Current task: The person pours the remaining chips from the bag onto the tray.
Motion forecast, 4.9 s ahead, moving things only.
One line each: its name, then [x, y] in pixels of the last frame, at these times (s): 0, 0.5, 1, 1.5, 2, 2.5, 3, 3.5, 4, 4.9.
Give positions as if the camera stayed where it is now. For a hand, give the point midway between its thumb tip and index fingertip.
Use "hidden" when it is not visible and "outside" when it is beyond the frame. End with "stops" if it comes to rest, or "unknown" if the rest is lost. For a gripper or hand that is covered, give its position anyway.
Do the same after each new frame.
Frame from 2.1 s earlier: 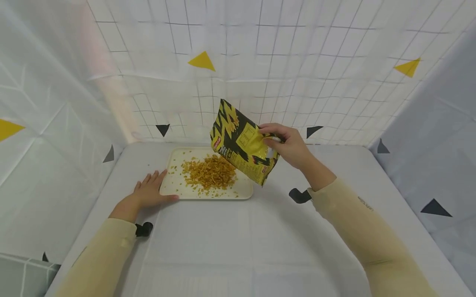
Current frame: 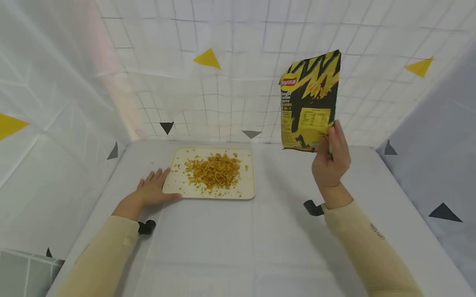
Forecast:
yellow and black chip bag: [299, 120] [317, 108] [315, 133] [319, 143] [322, 151] [332, 156] [327, 160] [318, 166] [305, 155] [301, 169]

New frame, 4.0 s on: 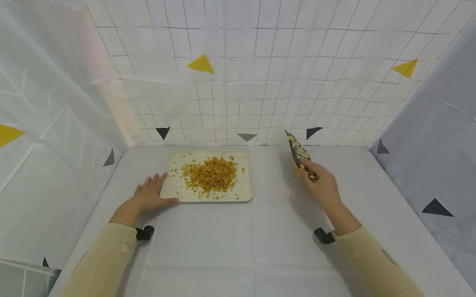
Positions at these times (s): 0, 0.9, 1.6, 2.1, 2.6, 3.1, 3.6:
yellow and black chip bag: [300, 156] [296, 170] [293, 168] [290, 169] [288, 169] [286, 167] [284, 167]
right hand: [305, 166] [281, 180] [287, 175] unknown

